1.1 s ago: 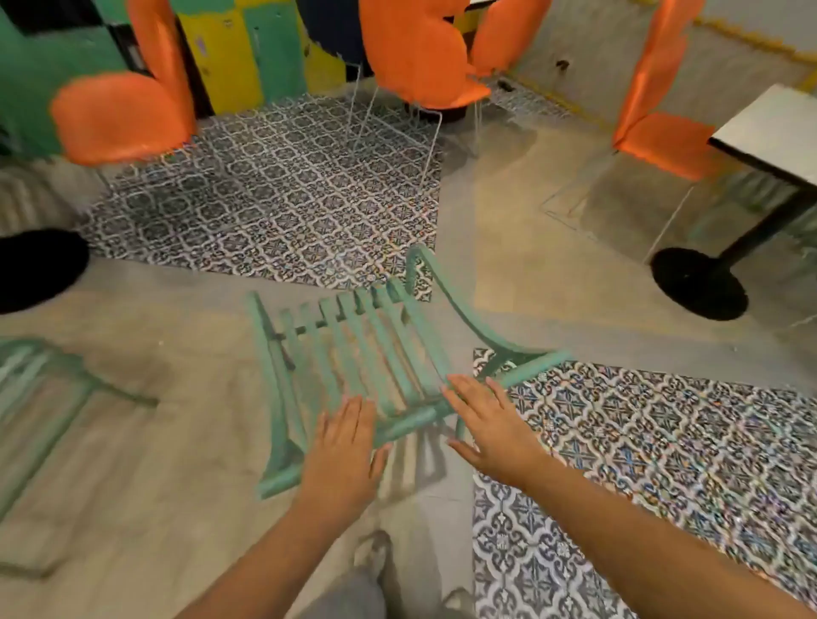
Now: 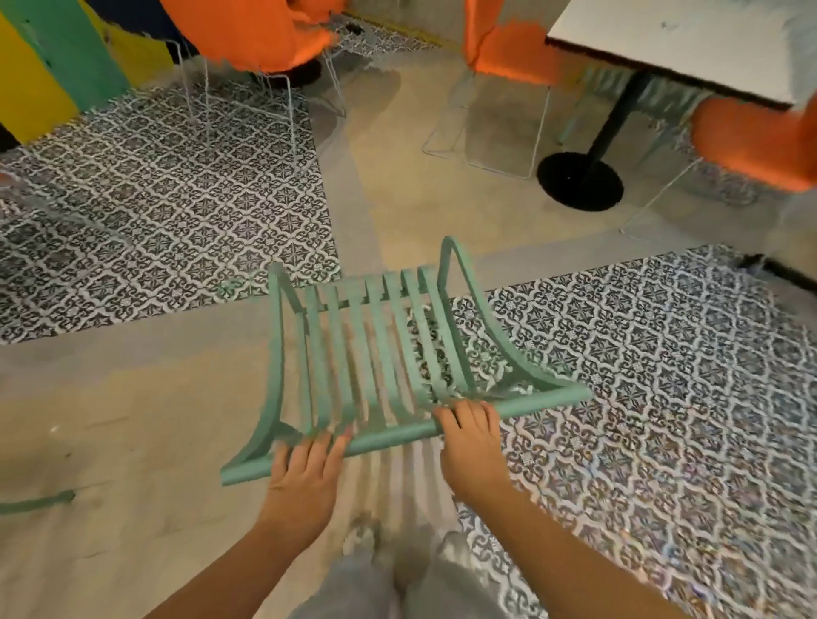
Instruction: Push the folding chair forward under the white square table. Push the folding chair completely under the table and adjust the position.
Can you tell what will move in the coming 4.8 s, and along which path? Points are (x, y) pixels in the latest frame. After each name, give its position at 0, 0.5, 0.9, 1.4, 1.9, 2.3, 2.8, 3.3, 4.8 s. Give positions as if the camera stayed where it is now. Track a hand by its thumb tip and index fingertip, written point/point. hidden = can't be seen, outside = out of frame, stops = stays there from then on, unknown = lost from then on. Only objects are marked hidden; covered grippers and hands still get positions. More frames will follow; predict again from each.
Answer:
light green slatted folding chair: (380, 364) (499, 358) (557, 280) (590, 240) (615, 180) (627, 133) (651, 94) (664, 71) (672, 78)
left hand: (317, 478)/(335, 436) (390, 392)/(422, 376) (461, 300)/(487, 288) (493, 281)/(520, 254) (535, 218)/(557, 197) (559, 169)/(576, 150) (587, 117)/(603, 105) (615, 91)/(631, 79) (640, 99)/(642, 91)
right hand: (454, 446)/(437, 415) (522, 480)/(521, 426) (583, 388)/(592, 333) (627, 336)/(620, 282) (657, 256)/(642, 217) (662, 196)/(657, 165) (678, 151)/(669, 128) (711, 113)/(694, 99) (692, 114)/(695, 103)

